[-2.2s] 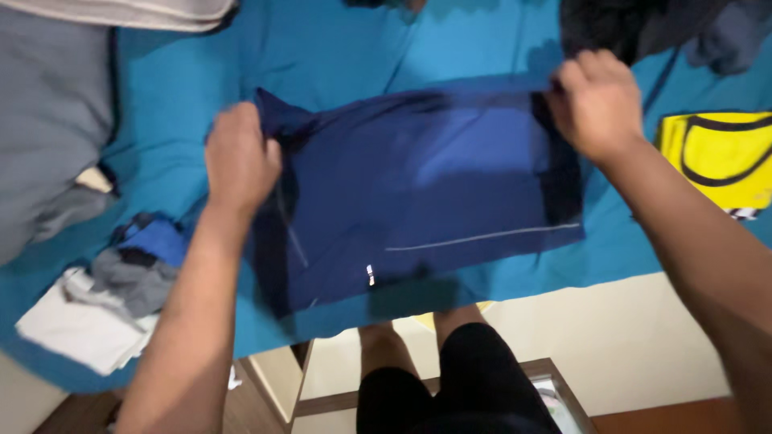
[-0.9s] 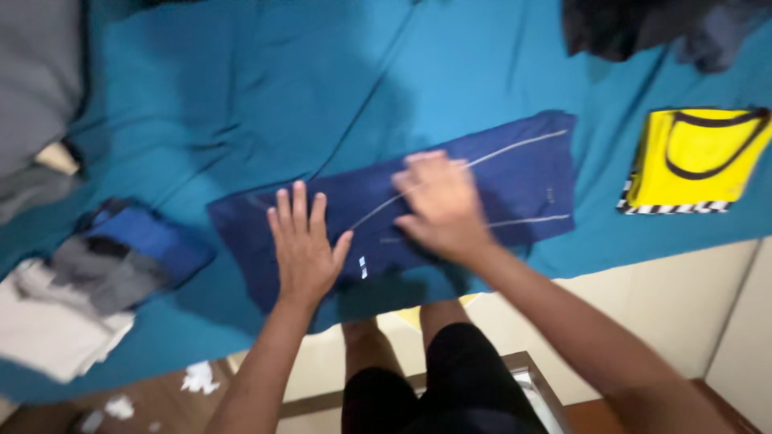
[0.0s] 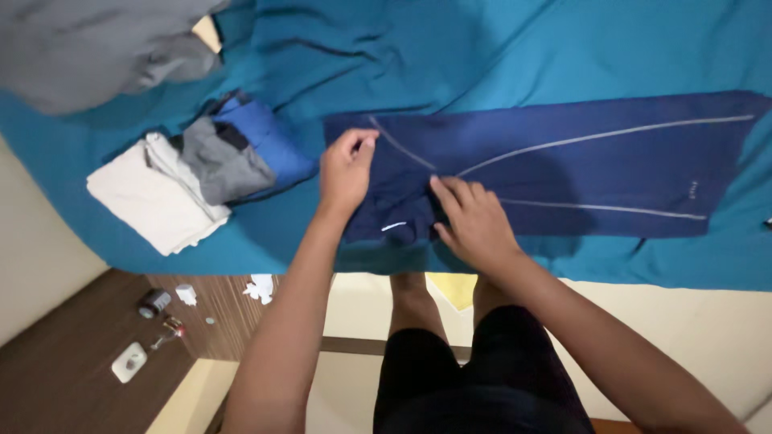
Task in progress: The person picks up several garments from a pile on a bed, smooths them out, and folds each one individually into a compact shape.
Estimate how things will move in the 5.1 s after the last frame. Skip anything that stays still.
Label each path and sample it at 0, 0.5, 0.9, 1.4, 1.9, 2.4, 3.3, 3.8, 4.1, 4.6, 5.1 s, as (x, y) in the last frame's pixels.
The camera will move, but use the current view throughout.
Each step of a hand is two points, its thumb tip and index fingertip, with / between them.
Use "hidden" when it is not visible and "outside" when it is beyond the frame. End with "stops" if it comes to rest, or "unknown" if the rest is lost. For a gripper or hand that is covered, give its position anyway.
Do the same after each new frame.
navy blue T-shirt: (531, 171) (514, 177) (517, 182) (512, 177) (510, 186) (511, 180) (507, 172) (504, 177) (503, 169) (495, 169) (425, 184)
left hand: (368, 138)/(371, 132) (356, 123)/(359, 120) (378, 149)/(367, 141) (355, 178)/(350, 164) (422, 193)/(405, 144) (416, 190)/(386, 148) (367, 173)/(349, 177) (431, 191)/(407, 146) (430, 190)/(404, 145) (434, 204)/(410, 171) (347, 186)/(376, 181)
right hand: (440, 223)/(435, 187) (446, 216)/(449, 206) (473, 187)/(482, 203) (473, 201)/(483, 207) (443, 217)/(447, 180) (654, 179)/(697, 153) (474, 194)/(480, 200) (606, 181)/(632, 156) (682, 159)/(737, 157) (623, 174)/(642, 153) (415, 235)/(437, 197)

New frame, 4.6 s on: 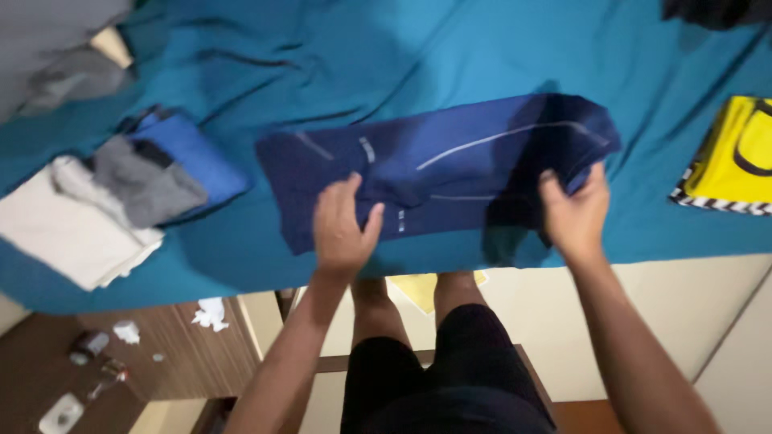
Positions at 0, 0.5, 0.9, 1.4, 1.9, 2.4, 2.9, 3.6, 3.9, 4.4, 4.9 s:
navy blue T-shirt: (434, 171) (333, 200) (356, 195) (295, 203) (309, 202) (313, 192) (359, 178) (375, 163) outside outside outside
left hand: (379, 207)/(353, 175) (292, 193)/(324, 187) (306, 199)/(296, 206) (284, 186)/(331, 189) (316, 182)/(318, 190) (322, 202)/(322, 198) (303, 168)/(343, 165) (343, 171)/(348, 157) (277, 34)/(273, 12) (331, 218)/(331, 214) (523, 193)/(510, 192)
right hand: (545, 172)/(560, 153) (360, 238)/(381, 199) (446, 195)/(470, 178) (343, 236)/(360, 194) (358, 203)/(376, 183) (351, 227)/(358, 210) (394, 231)/(395, 200) (418, 164)/(418, 152) (402, 23)/outside (471, 230)/(481, 208) (692, 312)/(663, 300)

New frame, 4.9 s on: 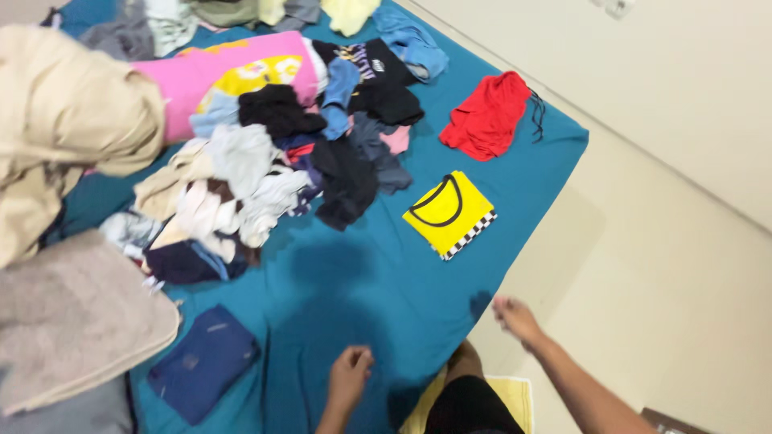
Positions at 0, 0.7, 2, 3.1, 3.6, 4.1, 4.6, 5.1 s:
small black garment: (344, 183) (344, 183) (371, 281) (379, 207) stops
bunch of black, white and navy striped clothes: (280, 187) (280, 187) (280, 187) (302, 250) (190, 295) (173, 248) (247, 163) (247, 163)
pale grey-white garment: (241, 157) (241, 157) (241, 157) (241, 157) (286, 174) (320, 62) hidden hidden
medium blue garment: (338, 96) (338, 96) (338, 96) (338, 96) (338, 96) (338, 96) (338, 96) (337, 131)
left hand: (368, 352)/(370, 353) (477, 225)/(475, 227) (369, 290)/(388, 280) (301, 266)/(299, 264) (197, 336)/(186, 325) (174, 272)/(167, 265) (328, 263)/(337, 269) (354, 192)/(355, 195)
right hand: (493, 300)/(491, 303) (514, 107)/(536, 80) (414, 282)/(409, 292) (314, 240)/(305, 233) (316, 178)/(307, 177) (324, 63)/(313, 62) (345, 134)/(357, 115) (373, 124)/(370, 118)

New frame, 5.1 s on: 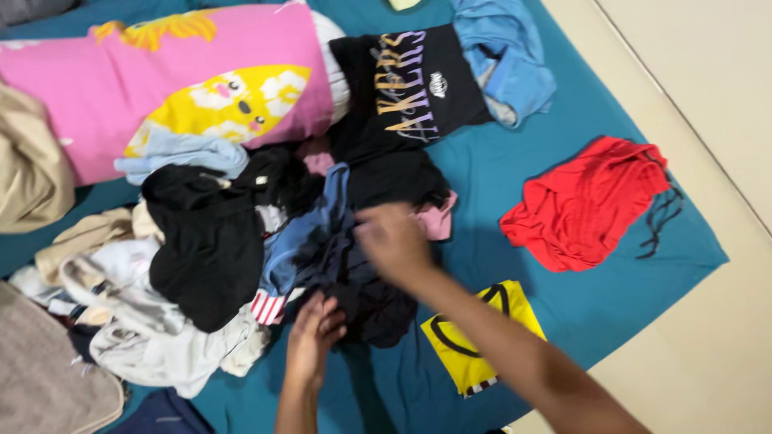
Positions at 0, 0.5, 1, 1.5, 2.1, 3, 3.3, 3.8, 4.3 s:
light blue boxer briefs: (507, 58) (507, 58) (486, 116) (355, 406) outside outside outside outside outside
medium blue garment: (308, 231) (286, 187) stops
left hand: (318, 309)/(322, 297) (361, 315)/(370, 312) (394, 304)/(403, 299) outside outside outside outside outside outside
right hand: (369, 236)/(367, 221) (532, 154)/(547, 134) (508, 207)/(498, 205) outside outside unknown

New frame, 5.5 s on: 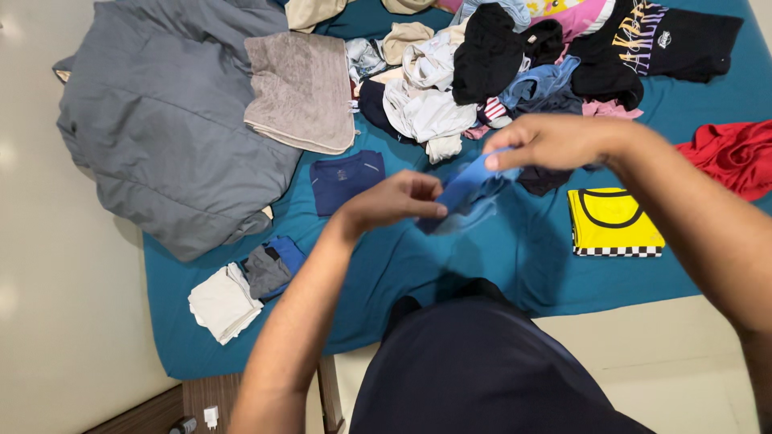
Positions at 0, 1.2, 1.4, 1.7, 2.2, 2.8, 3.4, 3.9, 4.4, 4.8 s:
light blue boxer briefs: (468, 193) (413, 185) (420, 194) (418, 198) (415, 144) (432, 162) (438, 145) (426, 128) (407, 183) (422, 129)
left hand: (447, 205)/(442, 205) (412, 151)/(400, 150) (369, 142)/(361, 150) (406, 141)/(394, 146) (317, 143)/(314, 153) (427, 164)/(429, 115) (352, 124)/(344, 134) (400, 105)/(384, 115) (410, 126)/(407, 132) (340, 142)/(340, 147)
right hand: (487, 170)/(487, 181) (433, 159)/(441, 163) (479, 118)/(484, 129) (430, 155)/(424, 126) (495, 101)/(499, 111) (451, 146)/(461, 136) (522, 89)/(522, 95) (465, 119)/(451, 59) (439, 129)/(433, 115) (486, 81)/(493, 87)

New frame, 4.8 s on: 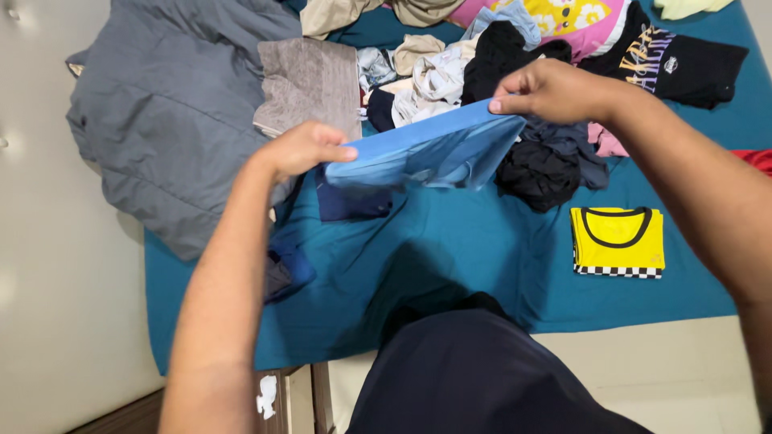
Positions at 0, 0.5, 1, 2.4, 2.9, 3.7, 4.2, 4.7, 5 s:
light blue boxer briefs: (432, 151) (430, 147) (425, 174) (461, 199) (462, 216) (451, 195) (427, 218) (433, 224) (455, 228)
left hand: (354, 157)/(353, 162) (351, 156)/(349, 151) (327, 182)/(318, 174) (357, 209)/(345, 203) (436, 218)/(455, 209) (436, 230)/(424, 232) (429, 218)/(437, 220) (427, 221)/(434, 234) (453, 234)/(456, 241)
right hand: (494, 110)/(501, 117) (520, 137)/(523, 121) (550, 124)/(560, 107) (529, 157)/(535, 163) (519, 146)/(524, 154) (481, 155)/(497, 156) (434, 221)/(435, 213) (440, 243)/(440, 235) (451, 271)/(454, 257)

